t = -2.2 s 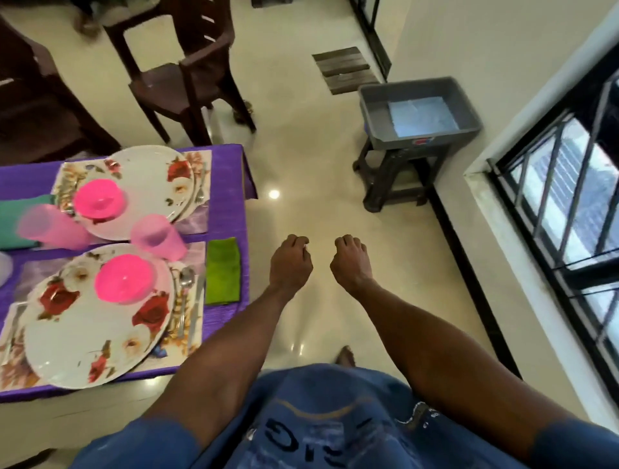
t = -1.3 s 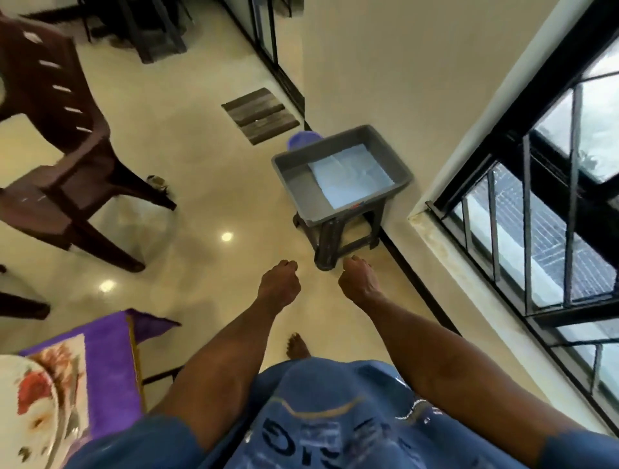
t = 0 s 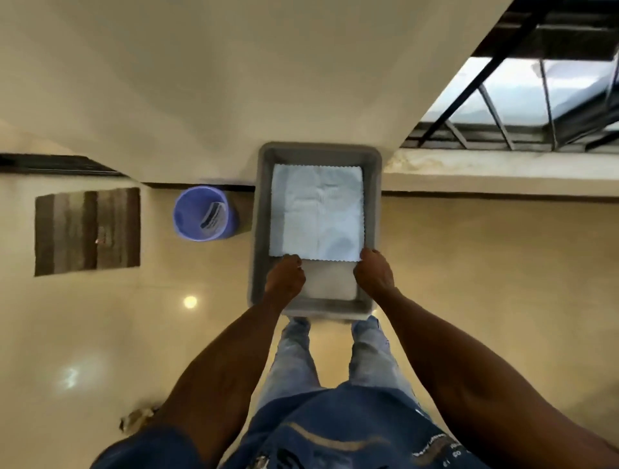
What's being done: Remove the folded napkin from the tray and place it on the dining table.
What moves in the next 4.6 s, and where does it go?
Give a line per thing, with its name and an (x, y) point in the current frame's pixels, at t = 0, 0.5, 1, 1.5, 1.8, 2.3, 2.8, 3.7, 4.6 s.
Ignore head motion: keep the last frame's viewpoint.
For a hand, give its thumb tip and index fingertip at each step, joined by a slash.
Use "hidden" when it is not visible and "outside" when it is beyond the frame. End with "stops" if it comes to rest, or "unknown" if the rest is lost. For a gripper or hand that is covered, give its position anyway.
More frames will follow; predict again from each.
light blue cloth napkin: (317, 212) (317, 212) (317, 208) (314, 212) (313, 223) (318, 254) (290, 233) (303, 284) (313, 244)
left hand: (297, 269)/(299, 270) (286, 229)/(290, 227) (289, 249)/(269, 243) (285, 249)/(280, 250) (279, 243)/(266, 227) (251, 251)/(255, 250) (209, 231)/(238, 236) (229, 277)/(221, 243) (216, 248)/(222, 216)
right hand: (365, 267)/(362, 266) (329, 246)/(330, 254) (343, 258)/(361, 258) (346, 255)/(348, 255) (351, 250)/(364, 236) (387, 258)/(380, 244) (367, 234)/(374, 232) (365, 282)/(370, 263) (396, 249)/(393, 240)

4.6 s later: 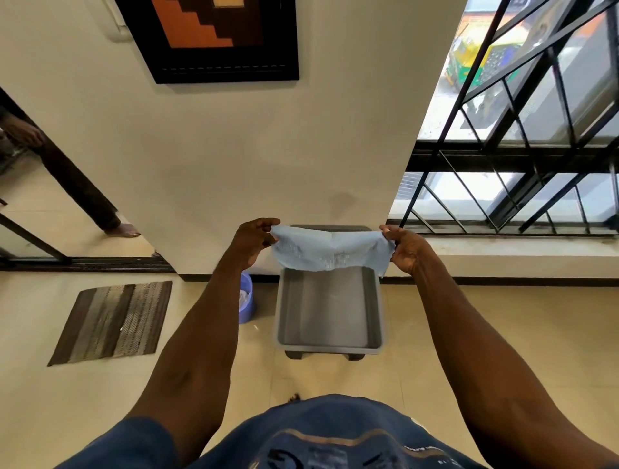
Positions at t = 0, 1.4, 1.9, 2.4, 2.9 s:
light blue cloth napkin: (332, 249) (340, 199) (337, 247) (333, 249) (333, 239)
left hand: (274, 244)/(279, 226) (274, 182)/(278, 180) (298, 234)/(298, 239) (297, 233)/(295, 234) (288, 214)/(288, 212)
right hand: (382, 235)/(379, 229) (405, 188)/(405, 190) (387, 219)/(385, 217) (378, 244)/(386, 235) (379, 243)/(377, 228)

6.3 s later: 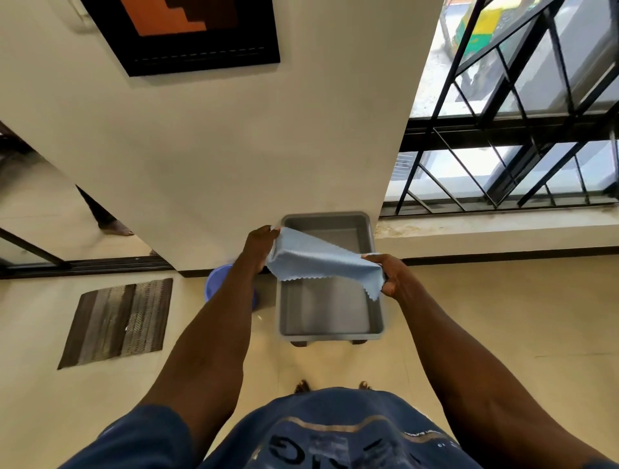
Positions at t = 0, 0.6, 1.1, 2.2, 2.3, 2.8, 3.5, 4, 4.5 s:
light blue cloth napkin: (324, 259) (324, 245) (322, 230) (319, 221) (319, 221) (319, 232) (329, 258) (333, 269) (331, 269)
left hand: (279, 229)/(277, 229) (270, 218)/(266, 209) (265, 213)/(261, 207) (261, 208)/(260, 204) (259, 207)/(259, 204) (260, 203)/(255, 205) (313, 250)/(316, 252) (330, 257)/(328, 254) (327, 256)/(328, 252)
right hand: (362, 258)/(361, 263) (366, 223)/(368, 233) (374, 220)/(379, 206) (379, 201)/(379, 199) (381, 200)/(378, 200) (383, 198)/(382, 190) (344, 250)/(344, 253) (333, 255)/(332, 257) (335, 255)/(330, 253)

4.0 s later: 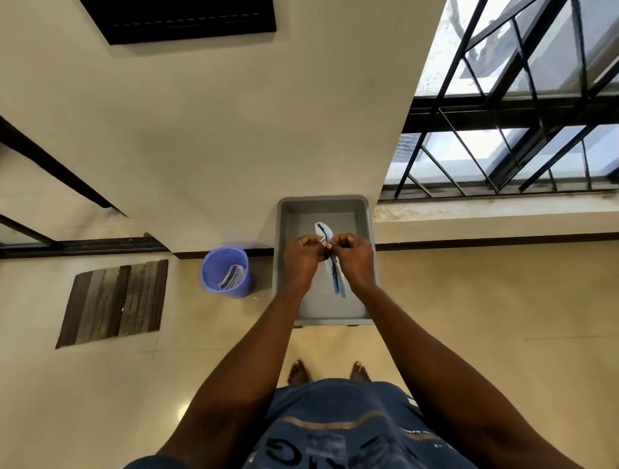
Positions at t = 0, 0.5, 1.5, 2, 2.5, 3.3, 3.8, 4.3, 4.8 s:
light blue cloth napkin: (331, 257) (329, 257) (298, 224) (302, 200) (307, 210) (328, 226) (394, 231) (555, 244) outside
left hand: (328, 244)/(325, 241) (325, 244)/(326, 239) (284, 198)/(290, 199) (262, 184)/(271, 181) (278, 188)/(284, 179) (310, 224)/(310, 205) (376, 223)/(377, 221) (529, 213)/(555, 189) outside
right hand: (331, 243)/(330, 245) (333, 242)/(328, 240) (329, 223)/(333, 217) (330, 180)/(336, 177) (322, 209)/(316, 199) (355, 227)/(357, 203) (418, 238)/(421, 230) (593, 255)/(597, 233) outside

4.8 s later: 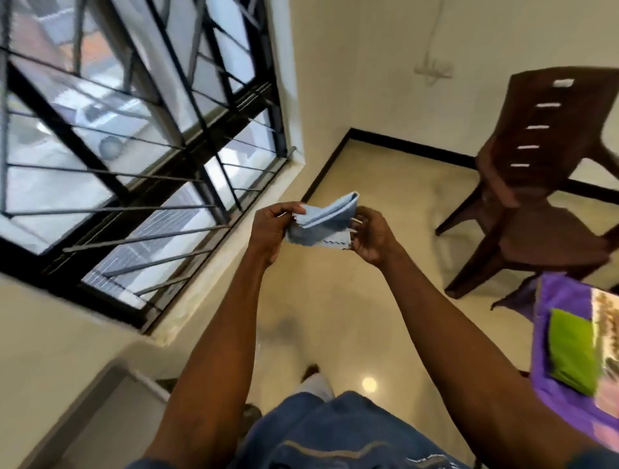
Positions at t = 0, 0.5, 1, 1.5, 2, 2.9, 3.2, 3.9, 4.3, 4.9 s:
light blue cloth napkin: (324, 224) (404, 169) (470, 170) (569, 185) outside outside outside outside outside outside
left hand: (291, 224)/(304, 217) (374, 159)/(390, 150) (458, 157)/(462, 154) (588, 170)/(584, 175) outside outside outside outside outside outside
right hand: (351, 213)/(344, 215) (445, 150)/(430, 164) (489, 163)/(494, 159) (606, 152)/(597, 168) outside outside outside outside outside outside

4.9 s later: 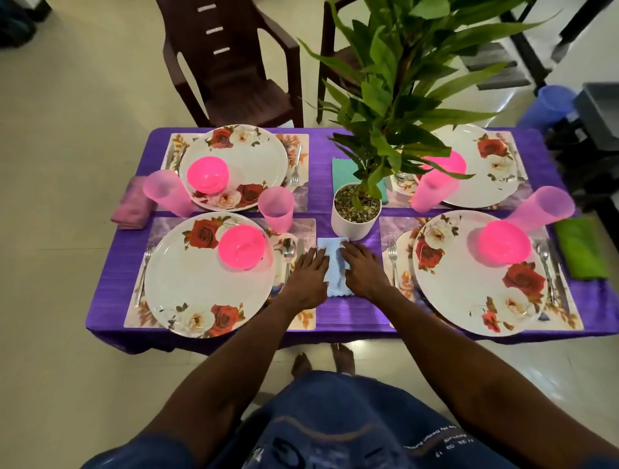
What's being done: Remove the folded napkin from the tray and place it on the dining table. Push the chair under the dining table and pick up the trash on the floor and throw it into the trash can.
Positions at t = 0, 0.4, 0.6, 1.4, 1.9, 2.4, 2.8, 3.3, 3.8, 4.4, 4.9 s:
left hand: (327, 285)/(326, 253) (327, 281)/(326, 252) (328, 277)/(327, 253) (336, 349)/(335, 350) outside/(333, 468) outside outside outside outside outside outside
right hand: (347, 272)/(341, 250) (347, 271)/(341, 247) (358, 274)/(354, 249) (364, 337)/(357, 328) (369, 417)/(358, 406) outside outside outside outside outside outside

